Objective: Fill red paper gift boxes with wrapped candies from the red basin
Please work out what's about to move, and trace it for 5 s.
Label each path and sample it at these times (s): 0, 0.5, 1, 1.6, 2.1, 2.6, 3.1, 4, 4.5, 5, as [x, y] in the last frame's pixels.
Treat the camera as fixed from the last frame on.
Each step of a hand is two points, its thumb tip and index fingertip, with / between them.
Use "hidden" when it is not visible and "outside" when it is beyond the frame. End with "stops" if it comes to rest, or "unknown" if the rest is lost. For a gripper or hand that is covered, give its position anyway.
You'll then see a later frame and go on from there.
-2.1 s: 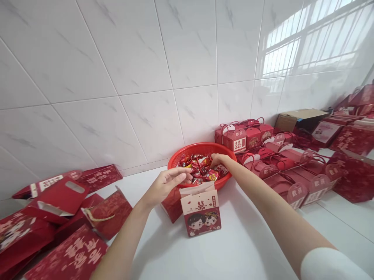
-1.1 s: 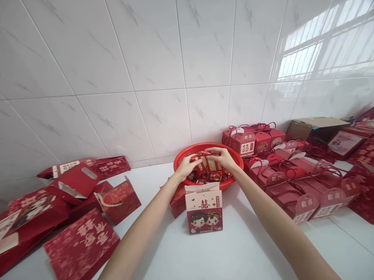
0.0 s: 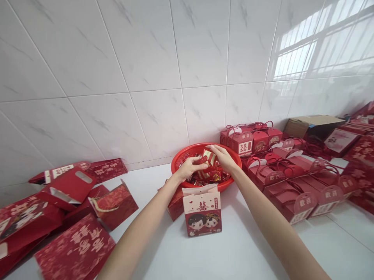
handful of wrapped candies: [209, 159] [198, 155] [198, 156] [195, 157] [193, 160] [193, 159] [200, 161] [214, 160] [217, 158] [215, 160]
left hand: [210, 165]/[209, 162] [203, 159]/[200, 156] stops
right hand: [210, 147]/[206, 150] [221, 177]/[216, 172] [216, 153]/[213, 154] [218, 159]/[214, 156] [214, 170]/[215, 167] [214, 174]/[214, 169] [206, 157]/[204, 155] [221, 151]/[221, 152] [219, 151]/[220, 152] [217, 151]/[219, 152]

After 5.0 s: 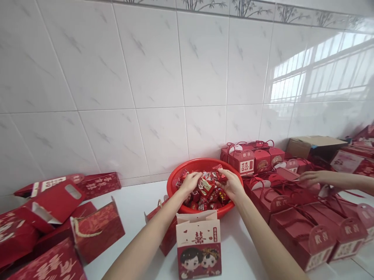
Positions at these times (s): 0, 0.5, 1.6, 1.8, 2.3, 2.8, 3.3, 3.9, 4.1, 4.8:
left hand: [202, 174]/[205, 176] [202, 181]/[200, 164] [197, 185]/[203, 175] [199, 189]/[207, 184] [198, 212]/[200, 207] [205, 184]/[204, 177] [205, 178]/[199, 179] [204, 209]/[203, 202] [203, 209]/[206, 203] [210, 184]/[203, 172]

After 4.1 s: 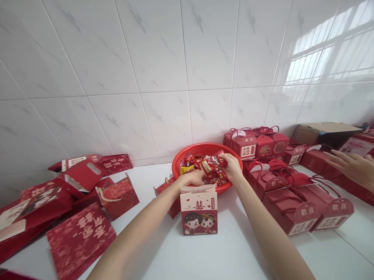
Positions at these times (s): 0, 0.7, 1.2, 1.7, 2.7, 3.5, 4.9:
handful of wrapped candies: [214, 163] [215, 162] [215, 162] [215, 163] [214, 163] [214, 162] [216, 152]
left hand: [203, 187]/[206, 182] [210, 165]/[204, 155] [207, 161]/[203, 155] [208, 160]/[205, 155] [203, 166]/[204, 163] [197, 168]/[201, 167] [196, 185]/[201, 178]
right hand: [218, 154]/[222, 156] [217, 155]/[220, 156] [216, 157]/[218, 157] [214, 158]/[217, 158] [216, 156]/[220, 156] [218, 154]/[221, 155] [218, 146]/[222, 148]

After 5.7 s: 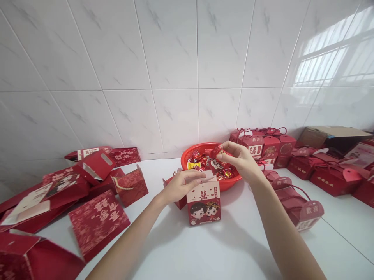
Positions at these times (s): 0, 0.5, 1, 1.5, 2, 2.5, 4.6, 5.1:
gift box with cartoon couple: [203, 202] [205, 204] [205, 204] [203, 204] [206, 208] [206, 208] hidden [370, 210]
red gift box with window: [96, 166] [96, 166] [96, 166] [96, 166] [96, 166] [96, 166] [95, 166] [126, 167]
handful of wrapped candies: [222, 158] [204, 179] hidden hidden hidden hidden hidden hidden
left hand: [204, 180]/[208, 178] [206, 194]/[210, 180] [205, 193]/[208, 174] [201, 188]/[210, 182] [207, 196]/[215, 189] [206, 196]/[212, 192] [107, 157]/[88, 160] unknown
right hand: [216, 155]/[219, 154] [205, 181]/[200, 177] [205, 170]/[201, 169] [212, 191]/[204, 180] [216, 192]/[215, 191] [216, 198]/[216, 196] [282, 192]/[286, 178] [245, 201]/[241, 193]

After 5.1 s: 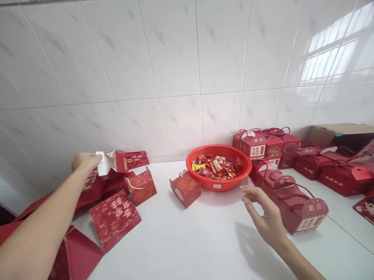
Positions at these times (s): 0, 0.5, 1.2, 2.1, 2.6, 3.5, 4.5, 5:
red gift box with window: [137, 168] [165, 169] [203, 205] stops
handful of wrapped candies: hidden hidden hidden [218, 161] [222, 157] [219, 159] [228, 153] [228, 153]
right hand: [247, 198]/[242, 190] [243, 198]/[240, 194] [242, 179]/[238, 177] [219, 163]/[218, 158] [223, 160]/[221, 152] [214, 162]/[214, 157] [226, 149]/[229, 149] [226, 150]/[228, 150]

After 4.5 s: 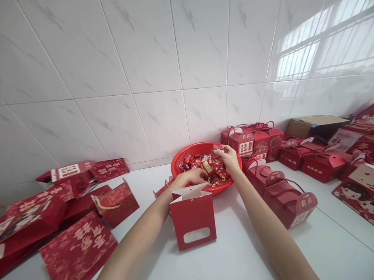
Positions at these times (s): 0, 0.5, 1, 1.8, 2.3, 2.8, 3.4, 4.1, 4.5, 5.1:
red gift box with window: [193, 219] [193, 219] [193, 219] [193, 219] [193, 219] [193, 219] [193, 219] [196, 223] [198, 234] [197, 223]
small bunch of red candies: hidden hidden [198, 160] [199, 160] [188, 148] [174, 159] [173, 171] [177, 188] [177, 224] hidden
handful of wrapped candies: [217, 153] [217, 153] [220, 155] [213, 164] [206, 154] [200, 161] [199, 170] [204, 167] [209, 166] [208, 167]
right hand: [215, 150]/[218, 149] [215, 150]/[217, 150] [215, 151]/[218, 151] [206, 161]/[212, 161] [199, 154]/[201, 150] [189, 164]/[188, 155] [192, 174]/[189, 168] [196, 171]/[193, 162] [198, 169]/[195, 159] [199, 170]/[195, 160]

